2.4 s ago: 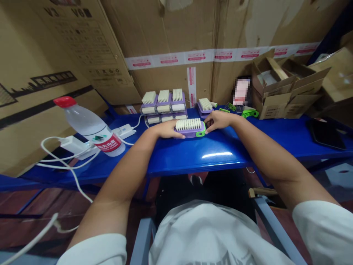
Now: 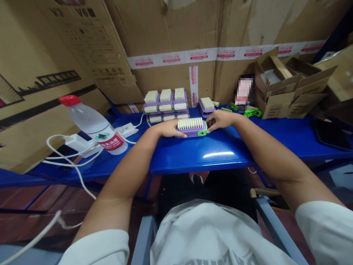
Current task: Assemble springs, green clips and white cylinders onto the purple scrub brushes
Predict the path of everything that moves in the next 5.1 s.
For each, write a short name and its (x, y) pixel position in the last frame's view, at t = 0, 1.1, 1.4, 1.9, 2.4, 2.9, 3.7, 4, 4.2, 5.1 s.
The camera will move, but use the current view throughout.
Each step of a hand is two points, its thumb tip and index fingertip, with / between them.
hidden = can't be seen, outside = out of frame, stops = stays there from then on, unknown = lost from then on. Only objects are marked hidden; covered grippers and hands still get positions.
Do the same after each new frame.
purple scrub brush: (191, 127) (191, 127) (191, 127) (191, 127) (191, 127) (191, 129) (190, 135) (190, 136) (189, 136) (184, 134)
green clip with spring: (226, 110) (226, 110) (226, 110) (226, 110) (226, 110) (225, 111) (227, 95) (227, 96) (225, 98) (228, 94)
left hand: (185, 138)/(190, 123) (185, 138)/(189, 124) (186, 137)/(189, 123) (186, 139)/(191, 125) (185, 137)/(186, 121) (186, 127)/(185, 127) (187, 119)/(190, 114) (190, 133)/(197, 125) (190, 134)/(194, 127) (184, 132)/(188, 122)
right hand: (206, 134)/(212, 129) (206, 135)/(209, 130) (205, 135)/(207, 130) (208, 134)/(207, 130) (230, 108)/(225, 104) (229, 114)/(224, 109) (230, 98)/(226, 93) (229, 98)/(226, 94) (227, 99)/(224, 96) (227, 99)/(225, 92)

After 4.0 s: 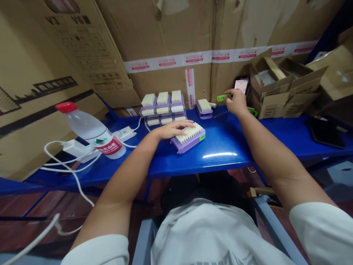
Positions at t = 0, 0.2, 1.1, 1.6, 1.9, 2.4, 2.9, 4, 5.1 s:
purple scrub brush: (188, 138) (187, 138) (183, 136) (186, 130) stops
green plastic clip: (202, 138) (201, 138) hidden hidden (177, 138) stops
green clip with spring: (223, 98) (221, 100) (224, 96) (225, 95) (224, 96) (214, 113) (222, 120) (221, 120) (219, 122)
left hand: (188, 135)/(195, 126) (187, 136)/(192, 129) (182, 134)/(186, 124) (181, 141)/(181, 124) (178, 142)/(181, 126) (177, 142)/(181, 128) (178, 143)/(182, 128) (180, 141)/(181, 128) (181, 141)/(183, 127)
right hand: (226, 99)/(223, 95) (224, 100)/(221, 97) (224, 100)/(222, 93) (228, 99)/(223, 97) (225, 97)/(221, 96) (217, 115)/(214, 109) (226, 121)/(222, 118) (219, 119)/(223, 119) (217, 117)/(222, 121)

